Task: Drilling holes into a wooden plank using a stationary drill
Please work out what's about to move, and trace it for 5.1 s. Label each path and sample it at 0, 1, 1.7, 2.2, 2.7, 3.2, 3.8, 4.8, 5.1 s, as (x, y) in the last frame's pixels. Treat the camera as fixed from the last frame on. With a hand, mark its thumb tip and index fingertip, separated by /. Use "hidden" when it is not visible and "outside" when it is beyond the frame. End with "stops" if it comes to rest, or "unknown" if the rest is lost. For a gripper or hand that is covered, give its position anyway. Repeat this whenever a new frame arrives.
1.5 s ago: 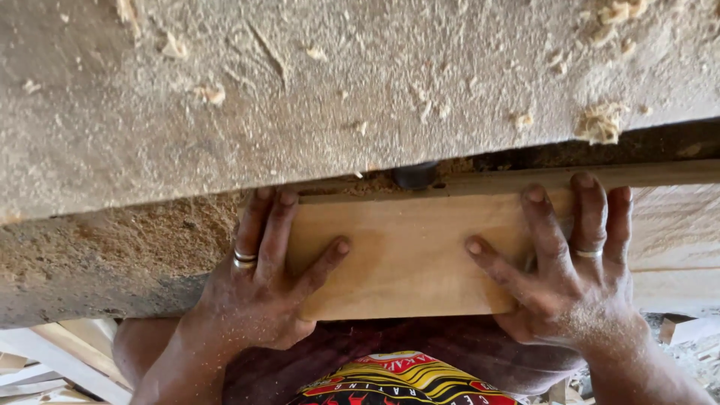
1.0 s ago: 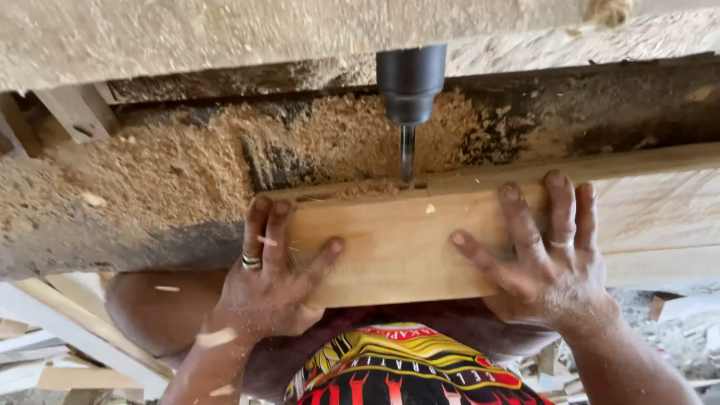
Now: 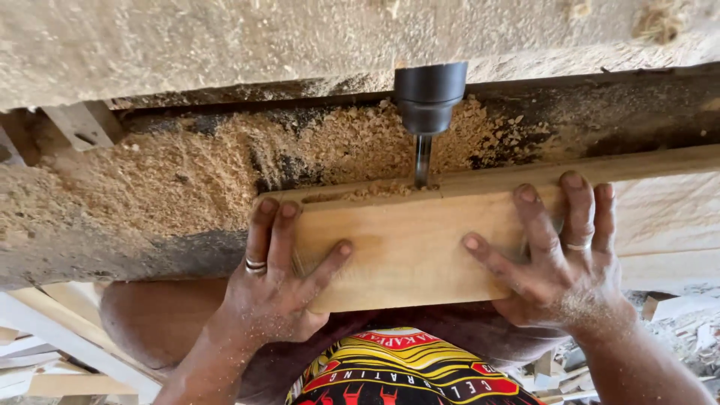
long wooden plank: (475, 245) (479, 251) (483, 240) (490, 232) (499, 233) (516, 238) (529, 246) (564, 267) (570, 286)
left hand: (316, 286)/(348, 240) (317, 284)/(348, 244) (319, 275)/(347, 233) (316, 264)/(351, 218) (321, 261)/(355, 217) (315, 263)/(360, 217) (344, 220)/(256, 145) (366, 242)/(291, 166) (371, 269)/(296, 201)
right hand: (492, 252)/(468, 232) (494, 262)/(469, 232) (503, 281)/(472, 226) (497, 258)/(480, 212) (511, 270)/(483, 212) (518, 275)/(499, 207) (587, 208)/(706, 159) (632, 201)/outside (617, 226)/outside

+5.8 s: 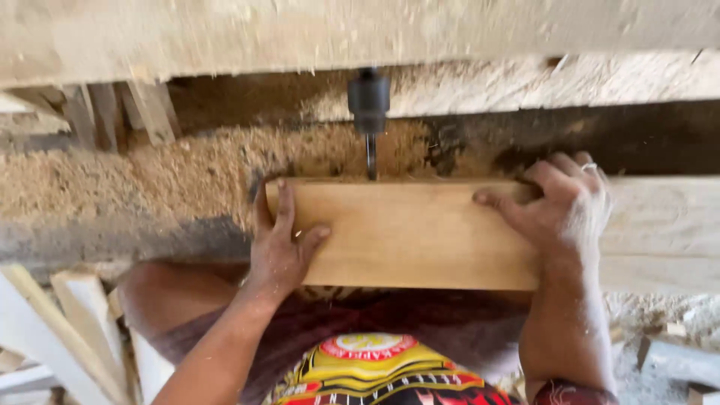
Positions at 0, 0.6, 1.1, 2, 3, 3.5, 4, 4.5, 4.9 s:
long wooden plank: (450, 234) (454, 219) (460, 266) (460, 204) (482, 224) (492, 198) (501, 208) (474, 219) (459, 217)
left hand: (327, 232)/(285, 183) (332, 213)/(296, 165) (335, 260)/(302, 215) (334, 189)/(296, 141) (361, 220)/(326, 172) (367, 192)/(330, 143) (372, 210)/(343, 163) (335, 217)/(309, 169) (311, 208)/(290, 161)
right hand: (473, 196)/(523, 176) (487, 175)/(544, 169) (485, 221)/(533, 212) (484, 153)/(548, 133) (530, 174)/(583, 162) (541, 145)/(597, 130) (539, 152)/(594, 149) (503, 159)/(555, 159) (513, 167)/(563, 158)

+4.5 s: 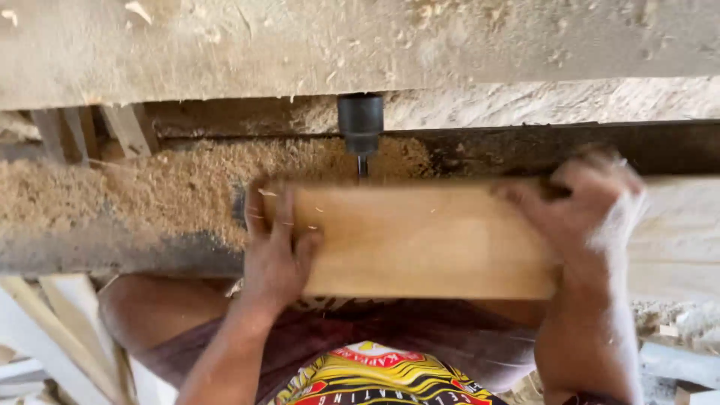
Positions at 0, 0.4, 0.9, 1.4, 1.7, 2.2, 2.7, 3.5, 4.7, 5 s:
long wooden plank: (461, 241) (446, 236) (432, 236) (428, 258) (430, 257) (433, 246) (428, 256) (420, 259) (411, 233) (423, 232)
left hand: (316, 233)/(288, 184) (292, 223)/(267, 176) (278, 204)/(258, 164) (294, 229)/(294, 200) (287, 235)/(286, 195) (284, 224)/(271, 185) (278, 239)/(273, 202) (279, 245)/(270, 213) (280, 225)/(233, 166) (290, 231)/(235, 172)
right hand: (494, 176)/(548, 178) (505, 182)/(557, 174) (445, 233)/(487, 169) (445, 298)/(420, 230) (442, 283)/(413, 232) (444, 266)/(418, 217) (434, 288)/(410, 238) (434, 294)/(406, 247) (428, 264)/(414, 222) (449, 283)/(427, 221)

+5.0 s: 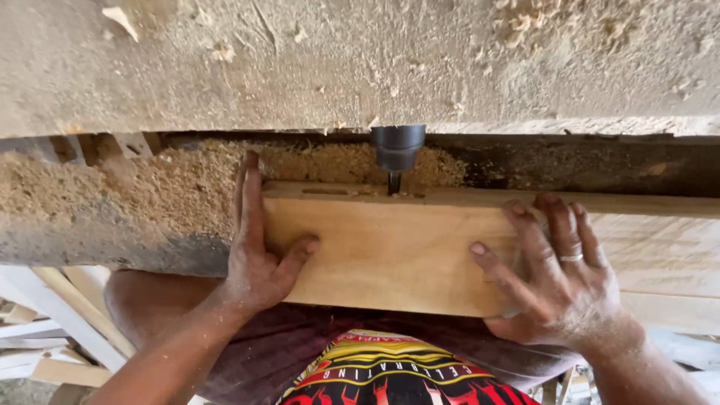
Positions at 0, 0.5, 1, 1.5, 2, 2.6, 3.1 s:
long wooden plank: (470, 255) (515, 269) (529, 268) (527, 269) (501, 271) (485, 263) (486, 271)
left hand: (314, 238)/(256, 170) (375, 256)/(302, 187) (402, 276)/(321, 213) (358, 295)/(392, 237) (346, 293)/(374, 240) (342, 289)/(356, 240) (354, 277)/(376, 272)
right hand: (487, 308)/(475, 242) (522, 323)/(534, 250) (541, 353)/(553, 254) (515, 319)/(520, 247) (511, 297)/(499, 254) (501, 305)/(480, 251) (499, 302)/(486, 251)

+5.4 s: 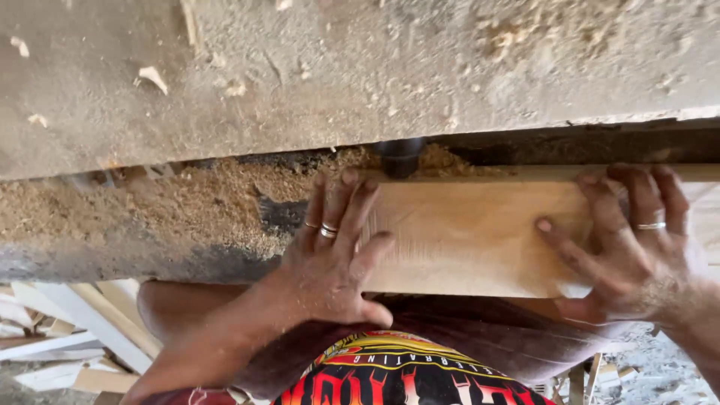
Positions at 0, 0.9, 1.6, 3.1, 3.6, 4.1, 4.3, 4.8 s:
long wooden plank: (538, 236) (495, 236) (488, 245) (464, 252) (471, 245) (488, 244) (483, 242) (504, 237)
left hand: (398, 307)/(390, 230) (351, 256)/(368, 220) (335, 264)/(357, 231) (330, 287)/(333, 274) (333, 237)/(315, 256) (351, 295)/(371, 274) (365, 312)/(366, 288) (381, 307)/(378, 284)
right hand: (540, 273)/(541, 211) (519, 268)/(495, 216) (507, 278)/(480, 228) (481, 295)/(456, 234) (479, 281)/(482, 226) (507, 285)/(501, 227) (504, 284)/(510, 230) (514, 288)/(518, 225)

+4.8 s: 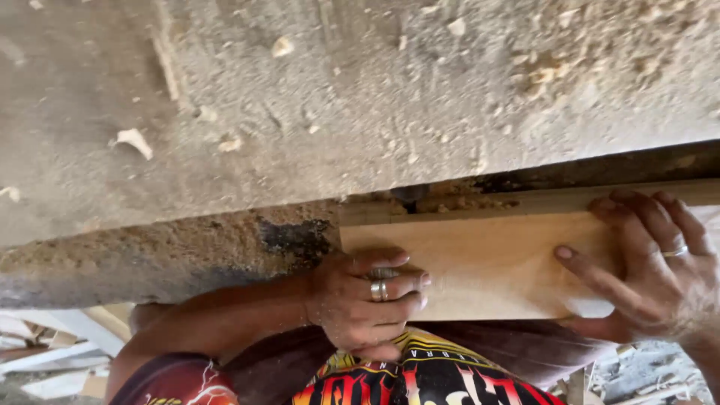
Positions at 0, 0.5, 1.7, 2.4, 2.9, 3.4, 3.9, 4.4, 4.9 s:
long wooden plank: (546, 261) (553, 265) (552, 292) (550, 269) (574, 286) (540, 284) (497, 289) (490, 304) (488, 282)
left hand: (409, 345)/(404, 317) (417, 351)/(408, 320) (423, 377)/(407, 344) (410, 356)/(412, 317) (389, 325)/(417, 270) (372, 304)/(387, 264) (341, 309)/(343, 273) (345, 366)/(325, 288) (348, 336)/(341, 313)
right hand: (554, 312)/(559, 244) (557, 314)/(562, 247) (561, 337)/(557, 270) (558, 307)/(553, 242) (578, 280)/(570, 252) (538, 316)/(534, 260) (505, 306)/(484, 269) (496, 321)/(468, 287) (515, 315)/(480, 267)

